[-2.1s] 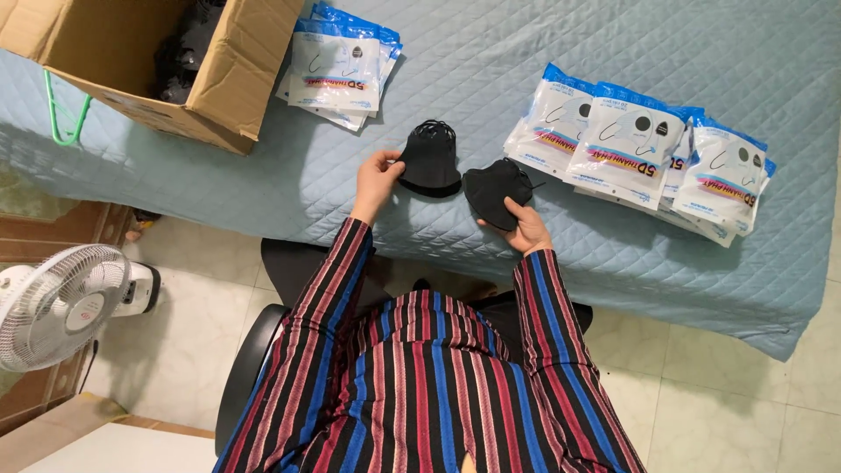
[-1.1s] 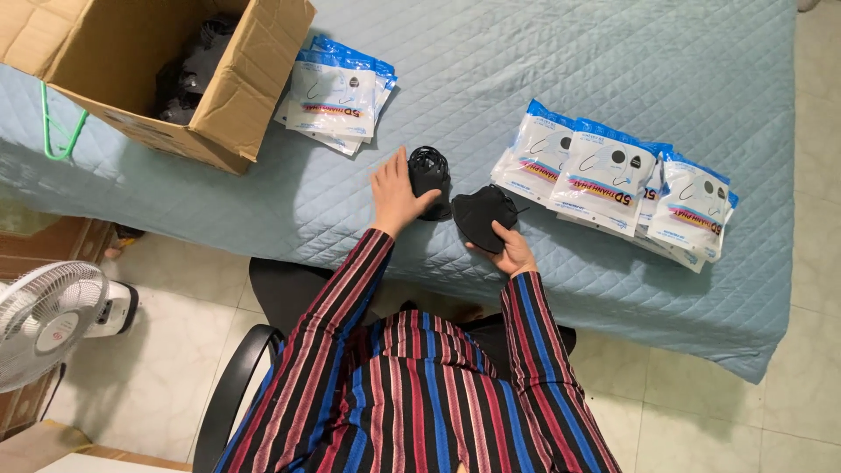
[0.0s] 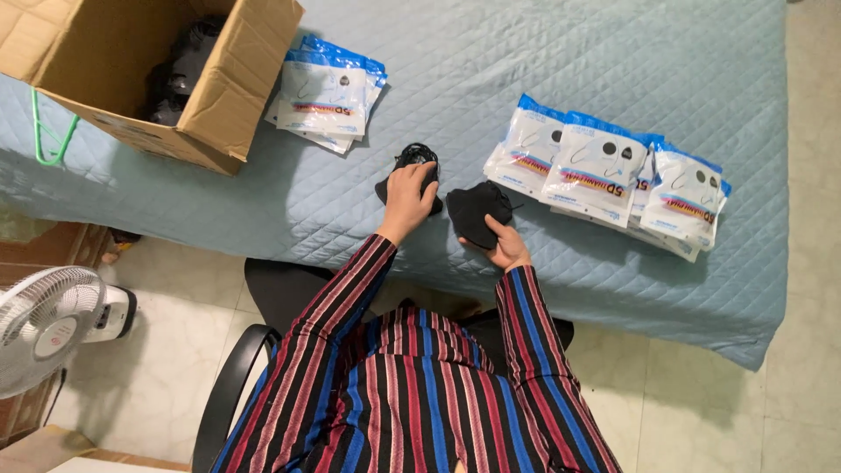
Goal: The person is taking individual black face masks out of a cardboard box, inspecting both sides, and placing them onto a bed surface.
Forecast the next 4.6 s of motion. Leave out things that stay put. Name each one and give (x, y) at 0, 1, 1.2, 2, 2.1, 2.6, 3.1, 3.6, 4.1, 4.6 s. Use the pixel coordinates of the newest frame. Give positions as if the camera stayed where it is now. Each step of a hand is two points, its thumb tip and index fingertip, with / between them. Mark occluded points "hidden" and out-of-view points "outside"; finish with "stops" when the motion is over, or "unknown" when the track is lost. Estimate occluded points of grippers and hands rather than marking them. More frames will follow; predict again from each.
black face mask: hidden (477, 213) (477, 213) (473, 214) (471, 215) (454, 214) (416, 167) (417, 180) stops
left hand: (435, 181)/(435, 162) (455, 214)/(452, 193) (455, 215)/(456, 194) (451, 221)/(448, 202) (450, 223)/(446, 205) (427, 212)/(430, 202) (390, 168)/(392, 158) (389, 177)/(389, 167) (415, 216)/(392, 154) (417, 213)/(391, 155)

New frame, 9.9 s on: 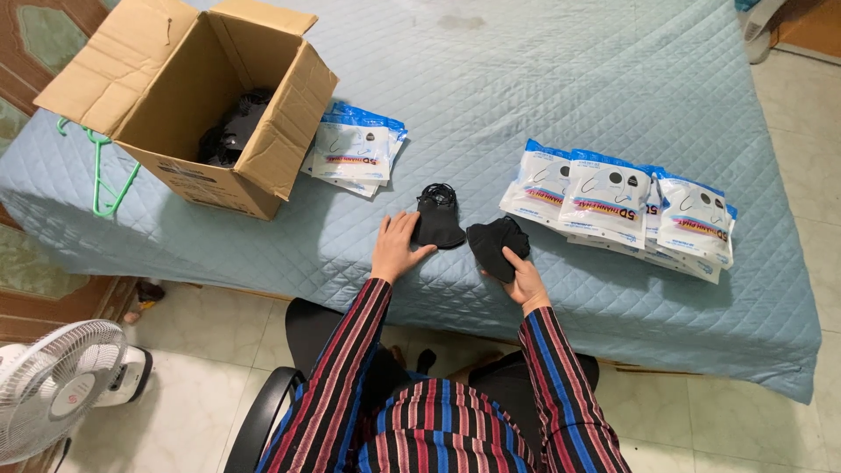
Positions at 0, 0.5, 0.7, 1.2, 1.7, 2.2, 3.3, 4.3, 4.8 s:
black face mask: hidden hidden hidden (492, 243) (490, 242) (492, 242) (436, 194) (435, 218) (435, 218)
left hand: (438, 248)/(419, 211) (435, 241)/(413, 204) (438, 234)/(432, 211) (476, 246)/(465, 218) (477, 247)/(464, 216) (475, 253)/(470, 226) (413, 195)/(412, 189) (434, 249)/(406, 199) (432, 247)/(408, 202)

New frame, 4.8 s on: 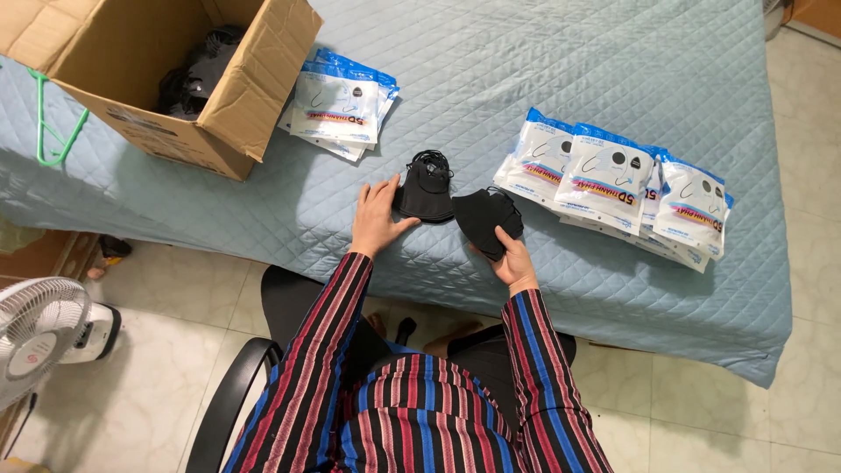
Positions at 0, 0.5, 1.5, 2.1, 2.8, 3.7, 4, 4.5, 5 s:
left hand: (420, 222)/(397, 173) (420, 220)/(397, 173) (420, 220)/(398, 174) (420, 220)/(398, 175) (420, 220)/(399, 176) (419, 220)/(399, 176) (420, 220)/(399, 176) (421, 201)/(399, 165) (432, 193)/(427, 189)

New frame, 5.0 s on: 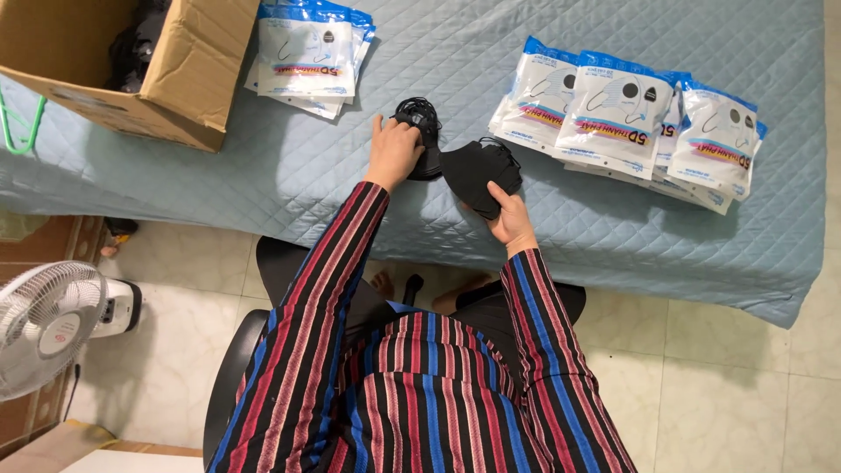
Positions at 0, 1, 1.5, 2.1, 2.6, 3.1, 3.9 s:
black face mask: hidden (487, 180) (480, 177) (424, 107) (415, 136) stops
left hand: (422, 149)/(415, 145) (442, 138)/(438, 115) (447, 177)/(444, 160) (397, 127)/(397, 116) (388, 152)/(387, 137) (408, 171)/(386, 122) (405, 184)/(384, 127)

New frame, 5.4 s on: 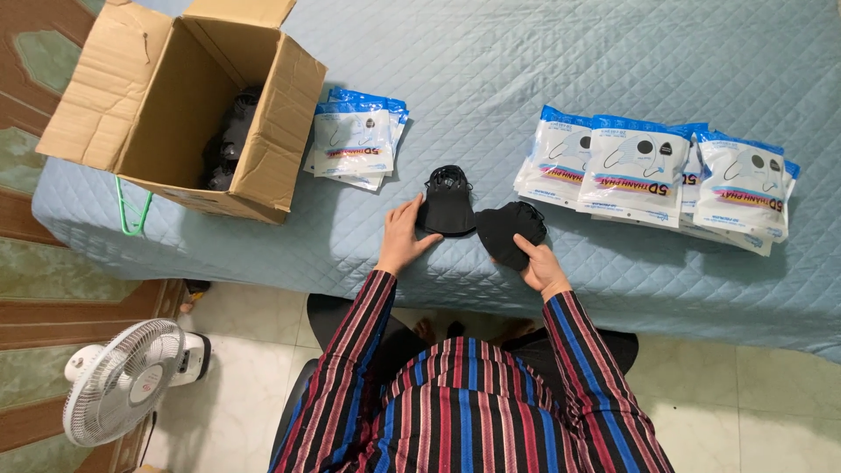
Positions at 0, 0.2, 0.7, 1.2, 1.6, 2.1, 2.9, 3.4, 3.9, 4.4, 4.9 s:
black face mask: hidden hidden (502, 231) (503, 231) (501, 229) (483, 226) (444, 191) (442, 200) stops
left hand: (442, 237)/(421, 191) (437, 245)/(418, 191) (476, 234)/(466, 199) (477, 229)/(473, 222) (471, 233)/(473, 229) (454, 226)/(457, 217) (417, 202)/(415, 191) (418, 210)/(416, 198) (422, 212)/(421, 198) (447, 240)/(419, 188) (446, 237)/(416, 187)

